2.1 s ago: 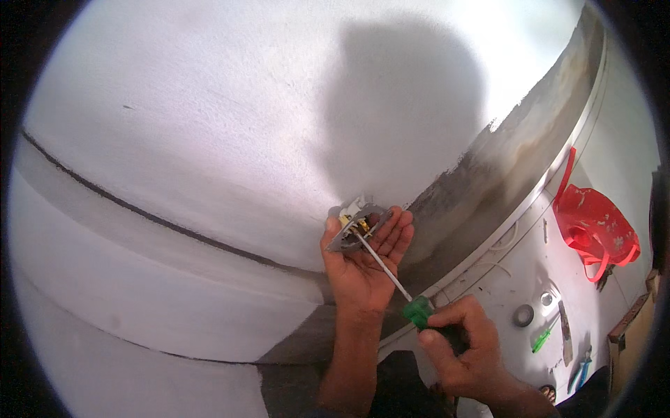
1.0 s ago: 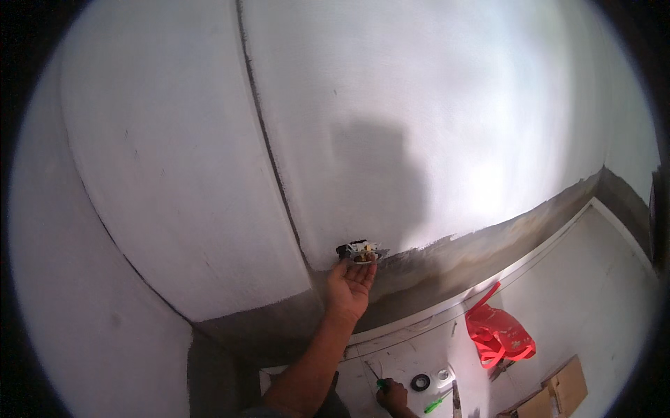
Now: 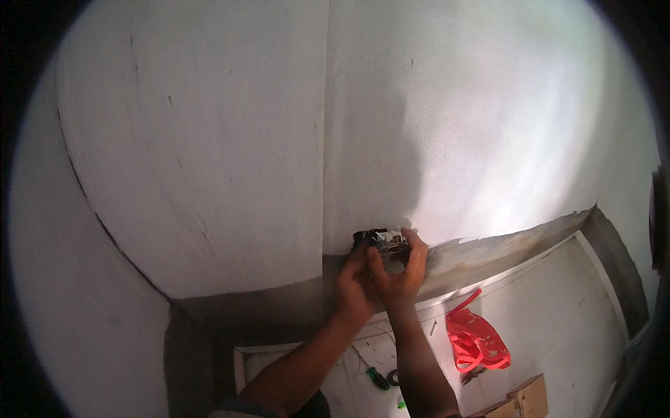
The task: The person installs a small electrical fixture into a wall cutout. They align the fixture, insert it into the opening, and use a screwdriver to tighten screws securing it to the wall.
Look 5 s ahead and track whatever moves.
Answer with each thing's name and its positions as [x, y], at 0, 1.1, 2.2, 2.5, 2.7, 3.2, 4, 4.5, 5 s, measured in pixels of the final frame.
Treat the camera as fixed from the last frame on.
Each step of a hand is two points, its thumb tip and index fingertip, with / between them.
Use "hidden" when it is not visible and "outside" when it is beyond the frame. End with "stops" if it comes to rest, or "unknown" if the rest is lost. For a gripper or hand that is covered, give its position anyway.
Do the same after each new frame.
gray metal electrical socket: [386, 243] [373, 246] [371, 248] [372, 248] [372, 248] [371, 251] [367, 249] [365, 248] [356, 249]
left hand: [360, 255]/[372, 242] [358, 261]/[369, 253] [372, 261]/[370, 254] [373, 257]/[376, 258] [372, 258]/[374, 255] [371, 263]/[371, 252] [352, 263]/[349, 246] [350, 257]/[343, 246] [351, 264]/[335, 267]
right hand: [375, 250]/[410, 227] [366, 254]/[386, 229] [386, 253]/[391, 245] [388, 253]/[393, 243] [388, 254]/[393, 244] [386, 256]/[387, 244] [382, 258]/[383, 246] stops

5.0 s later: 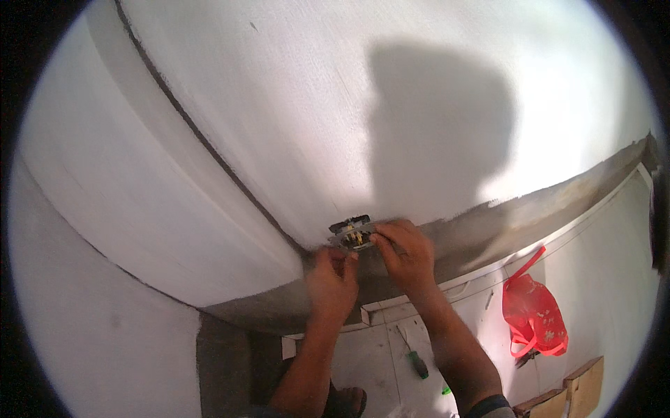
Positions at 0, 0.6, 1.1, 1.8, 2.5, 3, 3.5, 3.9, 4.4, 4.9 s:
gray metal electrical socket: [355, 236] [358, 234] [356, 223] [360, 221] [354, 220] [356, 222] [353, 220] [354, 221] [354, 217] [357, 215]
left hand: [353, 252]/[340, 256] [355, 248]/[366, 253] [352, 241]/[355, 245] [350, 250]/[350, 245] [343, 238]/[360, 240] [352, 239]/[364, 244] [350, 235]/[360, 245] [348, 237]/[359, 246] [348, 233]/[360, 244] [331, 224]/[372, 234]
right hand: [378, 236]/[379, 225] [383, 237]/[382, 228] [381, 227]/[381, 218] [381, 220]/[383, 210] [379, 224]/[383, 220] [380, 230]/[384, 225] [379, 228]/[388, 228] [377, 229]/[388, 231] [376, 227]/[389, 228] [377, 224]/[390, 225]

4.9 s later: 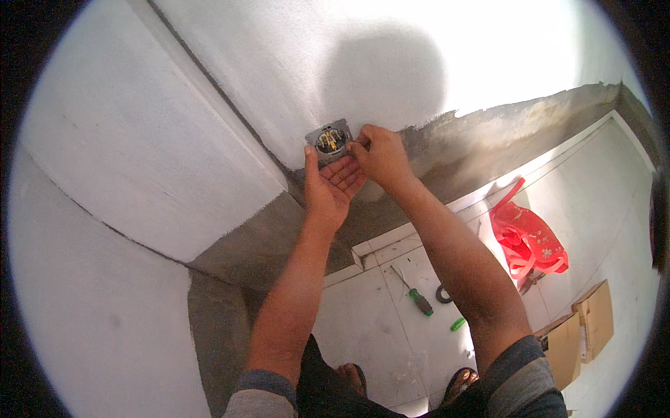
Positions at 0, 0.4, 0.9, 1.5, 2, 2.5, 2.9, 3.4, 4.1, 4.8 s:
gray metal electrical socket: [330, 140] [331, 141] [324, 135] [329, 136] [329, 140] [336, 138] [345, 135] stops
small screw: hidden hidden hidden hidden hidden [386, 154] [372, 155] [355, 155] [352, 150] [348, 150]
left hand: [306, 150]/[347, 159] [308, 144]/[348, 157] [305, 138]/[347, 151] [306, 144]/[347, 156] [307, 144]/[350, 157] [314, 144]/[356, 155] [321, 141]/[359, 153] [323, 140]/[361, 166] [321, 137]/[358, 156] [320, 137]/[356, 159]
right hand: [350, 145]/[362, 146] [350, 148]/[361, 147] [384, 145]/[392, 144] [435, 270]/[436, 269] [440, 274]/[440, 270] [389, 164]/[391, 158] [351, 137]/[350, 131] [358, 163]/[360, 155] [355, 158]/[356, 151] [351, 157]/[354, 152]

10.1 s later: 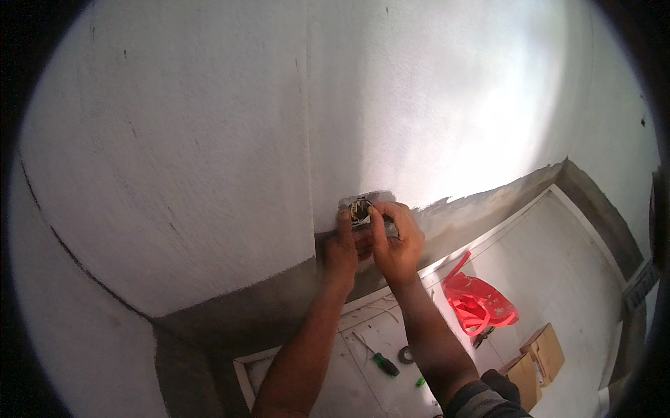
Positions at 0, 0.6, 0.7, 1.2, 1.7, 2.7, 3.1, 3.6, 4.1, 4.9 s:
gray metal electrical socket: [359, 210] [364, 210] [363, 210] [363, 211] [362, 211] [356, 201] [350, 201] [345, 200] [354, 207] [365, 203]
large screwdriver with green and black handle: [378, 357] [378, 357] [378, 357] [378, 357] [378, 357] [378, 357] [378, 357] [381, 355] [412, 315] [410, 272]
left hand: [344, 209]/[369, 233] [347, 207]/[374, 231] [348, 208]/[373, 234] [350, 206]/[375, 234] [351, 208]/[376, 235] [343, 205]/[368, 225] [337, 203]/[361, 220] [332, 203]/[354, 220] [337, 210]/[370, 222] [348, 206]/[374, 204]
right hand: [379, 213]/[380, 209] [375, 205]/[376, 199] [374, 202]/[375, 197] [371, 203]/[372, 198] [370, 204]/[373, 198] [436, 321]/[439, 329] [414, 352]/[417, 354] [376, 363]/[381, 358] [404, 329]/[411, 320] [424, 289]/[432, 266]

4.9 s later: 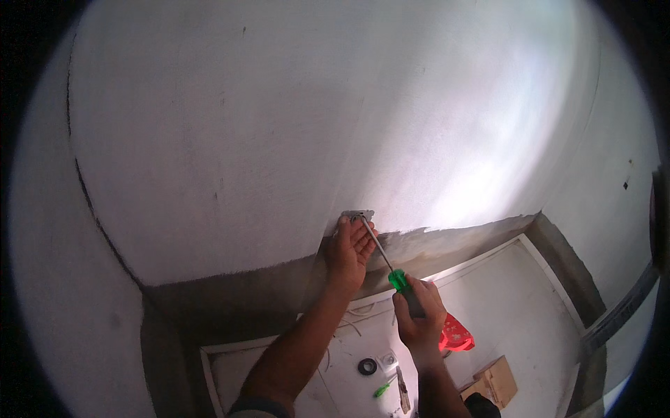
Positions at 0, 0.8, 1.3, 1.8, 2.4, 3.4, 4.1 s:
large screwdriver with green and black handle: [396, 276] [399, 273] [400, 266] [405, 262] [404, 262] [400, 260] [399, 266]
left hand: [341, 217]/[363, 220] [344, 217]/[363, 221] [345, 217]/[365, 227] [345, 220]/[366, 237] stops
right hand: [400, 296]/[409, 278] [406, 287]/[409, 275] [408, 279]/[412, 268] [417, 273]/[422, 264] [419, 278]/[421, 256] [416, 274]/[416, 255] [415, 277]/[418, 261]

